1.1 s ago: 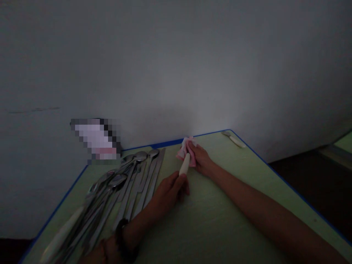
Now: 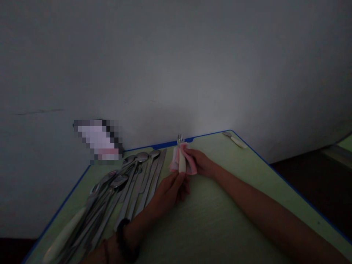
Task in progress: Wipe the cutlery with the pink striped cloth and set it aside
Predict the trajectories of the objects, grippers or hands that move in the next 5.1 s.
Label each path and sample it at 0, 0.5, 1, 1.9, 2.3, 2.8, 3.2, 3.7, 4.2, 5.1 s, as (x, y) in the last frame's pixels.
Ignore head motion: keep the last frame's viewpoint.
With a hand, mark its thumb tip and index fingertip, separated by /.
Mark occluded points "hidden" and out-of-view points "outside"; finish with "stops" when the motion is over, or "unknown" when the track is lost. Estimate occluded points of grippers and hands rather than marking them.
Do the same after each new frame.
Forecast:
pink striped cloth: (185, 160) (183, 157) (185, 150) (187, 149) (184, 156) (184, 156) (184, 155) (179, 159) (187, 153) (187, 153)
white-handled fork: (181, 156) (185, 158) (188, 161) (188, 156) (182, 151) (177, 156) (180, 157) (170, 159) (181, 156) (184, 162)
left hand: (185, 174)/(188, 182) (185, 172)/(187, 187) (185, 176)/(190, 189) (185, 175)/(182, 166) (181, 171)/(184, 179) (184, 173)/(184, 188) (185, 174)/(184, 190) (186, 175)/(183, 194) (184, 173)/(186, 176) (187, 178)/(190, 183)
right hand: (183, 150)/(180, 156) (186, 148)/(181, 151) (189, 142)/(185, 145) (192, 139)/(186, 144) (186, 148)/(180, 154) unknown

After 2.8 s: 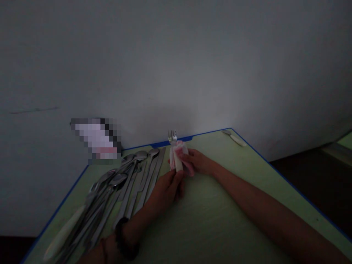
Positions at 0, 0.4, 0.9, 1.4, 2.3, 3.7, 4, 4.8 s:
white-handled fork: (176, 154) (179, 155) (169, 158) (180, 155) (183, 160) (183, 162) (180, 161) (182, 165)
left hand: (183, 172)/(183, 186) (184, 172)/(183, 188) (185, 173)/(182, 193) (183, 171)/(185, 175) (186, 176)/(189, 181) (184, 173)/(186, 185) (182, 172)/(184, 184) (186, 176)/(185, 190)

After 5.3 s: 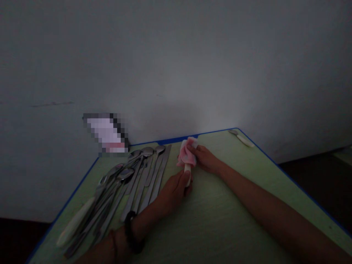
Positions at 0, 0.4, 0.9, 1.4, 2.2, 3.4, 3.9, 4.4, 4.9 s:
pink striped cloth: (187, 152) (194, 142) (188, 153) (191, 147) (192, 172) (217, 178) stops
white-handled fork: (188, 164) (185, 156) (189, 168) (188, 157) (178, 167) (201, 166) (224, 140) (230, 142) (233, 137)
left hand: (190, 171)/(190, 188) (186, 167)/(190, 177) (192, 169)/(193, 181) (190, 170)/(192, 180) (175, 160)/(176, 171) (173, 160)/(176, 167) (189, 170)/(190, 161) (197, 179)/(200, 170) (198, 181)/(199, 170)
right hand: (189, 146)/(185, 152) (200, 135)/(191, 139) (189, 146)/(186, 150) (192, 143)/(187, 147) (187, 170)/(190, 174) (222, 173)/(208, 155) (230, 147)/(224, 148) (233, 145)/(231, 140) (236, 141)/(236, 135)

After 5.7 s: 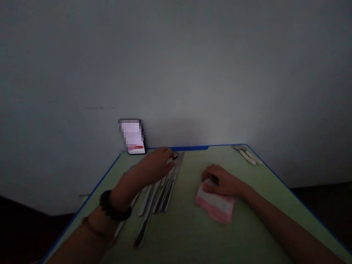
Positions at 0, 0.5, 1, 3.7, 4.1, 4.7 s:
pink striped cloth: (216, 201) (197, 192) (196, 192) (196, 186) (210, 151) (209, 157)
white-handled fork: (108, 200) (108, 200) (108, 200) (129, 168) (191, 181) (198, 176)
left hand: (174, 166)/(174, 162) (125, 188)/(124, 176) (121, 191)/(120, 189) (149, 164)/(145, 170) (197, 183)/(202, 181) (189, 187)/(189, 184)
right hand: (203, 188)/(203, 181) (190, 179)/(193, 175) (190, 179)/(193, 175) (191, 173)/(194, 172) (219, 146)/(214, 150) (213, 147)/(213, 147)

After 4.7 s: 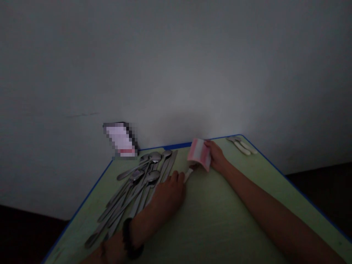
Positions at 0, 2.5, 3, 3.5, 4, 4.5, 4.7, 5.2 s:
pink striped cloth: (200, 153) (200, 147) (189, 153) (188, 154) (188, 155) (189, 152) (194, 151) (190, 153)
white-handled fork: (188, 175) (178, 159) (182, 163) (182, 161) (181, 160) (181, 159) (180, 157) (182, 160)
left hand: (181, 186)/(183, 182) (179, 168)/(180, 163) (185, 172)/(187, 174) (180, 169)/(184, 165) (184, 172)/(182, 166) (179, 170)/(179, 162) (181, 170)/(179, 159) (185, 174)/(187, 176)
right hand: (205, 142)/(205, 142) (207, 140)/(204, 142) (194, 155)/(188, 150) (191, 158)/(186, 153) (189, 159)/(186, 154) (198, 146)/(190, 146) (207, 141)/(194, 142) (194, 150)/(188, 151)

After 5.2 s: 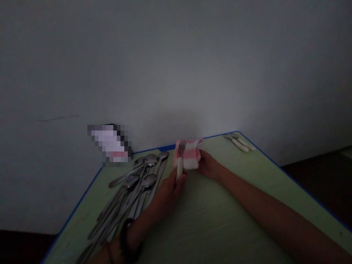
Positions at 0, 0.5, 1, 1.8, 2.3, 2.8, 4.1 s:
white-handled fork: (180, 161) (183, 169) (185, 159) (184, 160) (185, 163) (188, 171) (185, 162)
left hand: (185, 176)/(186, 177) (187, 176)/(189, 182) (186, 176)/(189, 178) (186, 177)/(188, 185) (187, 180)/(186, 191) (190, 185)/(187, 195) (185, 178)/(185, 186)
right hand: (192, 150)/(186, 151) (187, 154)/(185, 152) (197, 146)/(192, 146) (193, 150)/(190, 148) unknown

